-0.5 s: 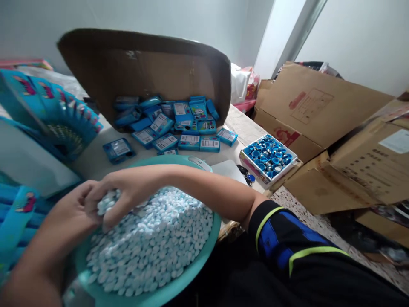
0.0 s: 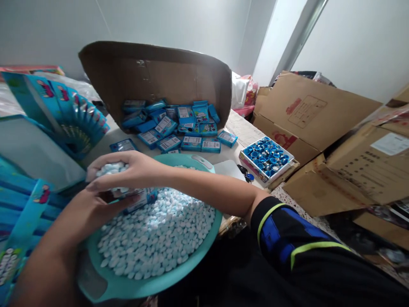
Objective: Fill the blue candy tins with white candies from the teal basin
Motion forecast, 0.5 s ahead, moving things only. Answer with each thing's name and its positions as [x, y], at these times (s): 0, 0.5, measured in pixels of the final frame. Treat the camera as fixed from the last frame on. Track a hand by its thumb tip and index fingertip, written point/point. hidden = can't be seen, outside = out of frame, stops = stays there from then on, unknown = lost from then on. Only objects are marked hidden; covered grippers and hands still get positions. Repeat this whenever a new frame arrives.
handful of white candies: [112, 170] [119, 165]
right hand: [88, 198]/[90, 181] [86, 179]/[99, 174]

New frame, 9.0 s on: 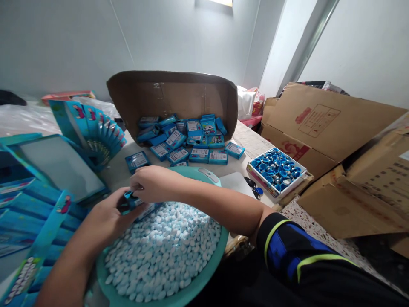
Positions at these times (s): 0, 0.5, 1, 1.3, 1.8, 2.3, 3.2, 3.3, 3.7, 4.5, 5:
blue candy tin: [135, 205] [136, 205] [130, 196] [138, 198] [130, 194] [134, 195] [143, 203] [151, 205] [156, 206] stops
handful of white candies: hidden hidden hidden hidden hidden hidden [143, 189] [148, 177] [151, 175] [143, 191] [144, 192]
left hand: [148, 202]/[140, 192] [146, 202]/[139, 192] [137, 197]/[126, 187] [145, 201]/[131, 190] [132, 192]/[121, 189] [137, 196]/[127, 188] [150, 206]/[144, 195] [154, 209]/[150, 198] [158, 212]/[153, 196] [158, 212]/[153, 201] [157, 210]/[155, 196]

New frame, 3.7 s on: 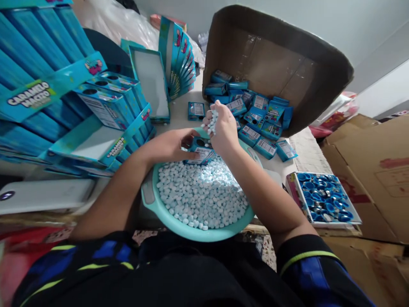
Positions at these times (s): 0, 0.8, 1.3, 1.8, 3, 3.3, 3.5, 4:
blue candy tin: [201, 151] [200, 151] [201, 150] [200, 150] [194, 143] stops
handful of white candies: [212, 122] [203, 132] [203, 133] hidden hidden hidden hidden hidden
left hand: [203, 157]/[201, 142] [202, 156]/[199, 145] [203, 155]/[203, 143] [203, 156]/[204, 145] [198, 148]/[191, 134] stops
right hand: [217, 91]/[209, 108] [199, 96]/[203, 123] [199, 93]/[196, 114] [196, 91]/[193, 101] [204, 129]/[202, 135] [204, 129]/[201, 133] [204, 130]/[198, 134] [202, 127]/[197, 134]

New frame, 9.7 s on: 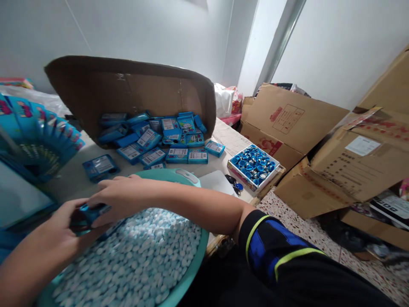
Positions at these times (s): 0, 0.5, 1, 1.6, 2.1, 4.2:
blue candy tin: [95, 219] [96, 217] [99, 214] [96, 218] [101, 212] [104, 209]
right hand: [88, 222]/[85, 213] [90, 221]/[98, 214] [90, 217]/[103, 209] [83, 219]/[91, 213] [89, 218]/[92, 198] [132, 219]/[135, 225]

